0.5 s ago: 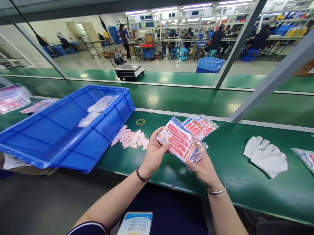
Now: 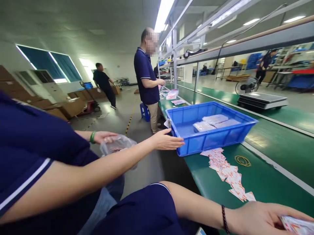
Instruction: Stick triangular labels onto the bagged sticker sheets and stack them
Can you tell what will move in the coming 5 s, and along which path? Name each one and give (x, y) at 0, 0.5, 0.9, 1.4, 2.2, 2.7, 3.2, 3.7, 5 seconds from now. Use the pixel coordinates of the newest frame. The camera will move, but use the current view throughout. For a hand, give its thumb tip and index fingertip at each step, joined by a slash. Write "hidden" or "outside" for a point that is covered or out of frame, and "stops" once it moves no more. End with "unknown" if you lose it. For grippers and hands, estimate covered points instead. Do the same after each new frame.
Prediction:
bagged red and blue sticker sheet: outside outside outside (291, 205) outside outside outside outside outside

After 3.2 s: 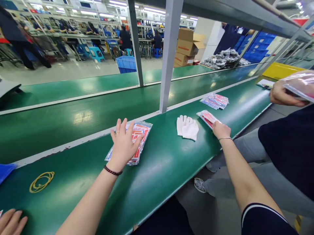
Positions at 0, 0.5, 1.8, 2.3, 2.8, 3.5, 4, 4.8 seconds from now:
bagged red and blue sticker sheet: (209, 119) (176, 167) hidden (131, 224) (141, 196) (150, 171) (141, 170) (121, 176)
left hand: (143, 136)/(137, 124) (175, 169)/(174, 164) unknown
right hand: (214, 124)/(215, 125) (186, 167)/(185, 151) unknown

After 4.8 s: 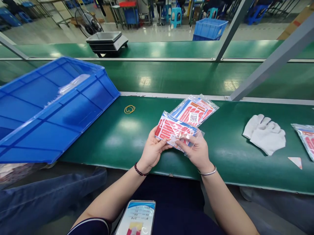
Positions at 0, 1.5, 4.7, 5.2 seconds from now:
bagged red and blue sticker sheet: (178, 133) (184, 141) hidden (192, 110)
bagged red and blue sticker sheet: (307, 139) (307, 139) hidden (220, 215)
left hand: (169, 139)/(161, 127) (176, 132)/(175, 134) unknown
right hand: (176, 141)/(177, 137) (209, 136)/(205, 138) unknown

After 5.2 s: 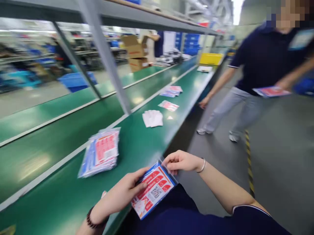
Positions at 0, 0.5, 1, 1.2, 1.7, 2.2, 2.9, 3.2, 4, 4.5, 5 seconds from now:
bagged red and blue sticker sheet: (153, 189) (180, 169) (214, 201) (229, 233) outside (264, 224) (257, 190) (257, 189) (292, 199) (255, 180) (176, 183)
left hand: (148, 181)/(154, 166) (158, 168)/(160, 161) (186, 173)/(186, 167) (191, 175)/(192, 170) (229, 200)/(216, 191) (221, 191)/(208, 191) (218, 176)/(210, 157) (215, 168)/(210, 155) (212, 161)/(207, 142) (209, 159)/(206, 142) (160, 160)/(158, 146)
right hand: (168, 167)/(163, 167) (174, 137)/(174, 138) (198, 180)/(191, 175) (210, 188)/(203, 181) (209, 183)/(213, 185) (223, 193)/(226, 195) (229, 184)/(226, 181) (230, 184)/(228, 179) (226, 178)/(220, 167) (217, 175)/(222, 163) (172, 170)/(174, 151)

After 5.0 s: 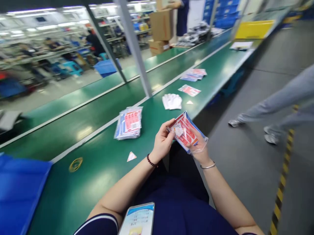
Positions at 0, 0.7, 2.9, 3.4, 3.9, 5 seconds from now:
bagged red and blue sticker sheet: (187, 133) (145, 140) (174, 137) (168, 140) (166, 145) (126, 126)
left hand: (174, 131)/(173, 120) (139, 149)/(128, 139) unknown
right hand: (184, 143)/(187, 128) (144, 144)/(141, 138) (169, 138)/(171, 137) (168, 140)/(169, 140) (175, 139)/(175, 142) (190, 93)/(194, 91)

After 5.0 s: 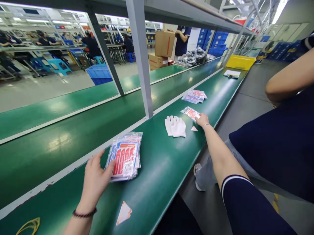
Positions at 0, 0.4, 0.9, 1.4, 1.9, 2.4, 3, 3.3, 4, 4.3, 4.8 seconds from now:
bagged red and blue sticker sheet: (191, 114) (191, 114) (178, 134) (176, 190) (192, 206) (200, 208) (190, 211) (193, 215) (195, 201) (188, 201) (182, 196)
left hand: (113, 160)/(105, 152) (130, 170)/(127, 157) unknown
right hand: (195, 118)/(198, 116) (194, 121)/(201, 117) (172, 140)/(176, 137) (189, 175)/(183, 168) (203, 199)/(194, 193) (177, 213)/(182, 216) (187, 192)/(189, 199) (195, 196)/(186, 193) (205, 187)/(200, 180) (197, 186)/(189, 177) (181, 191)/(177, 174)

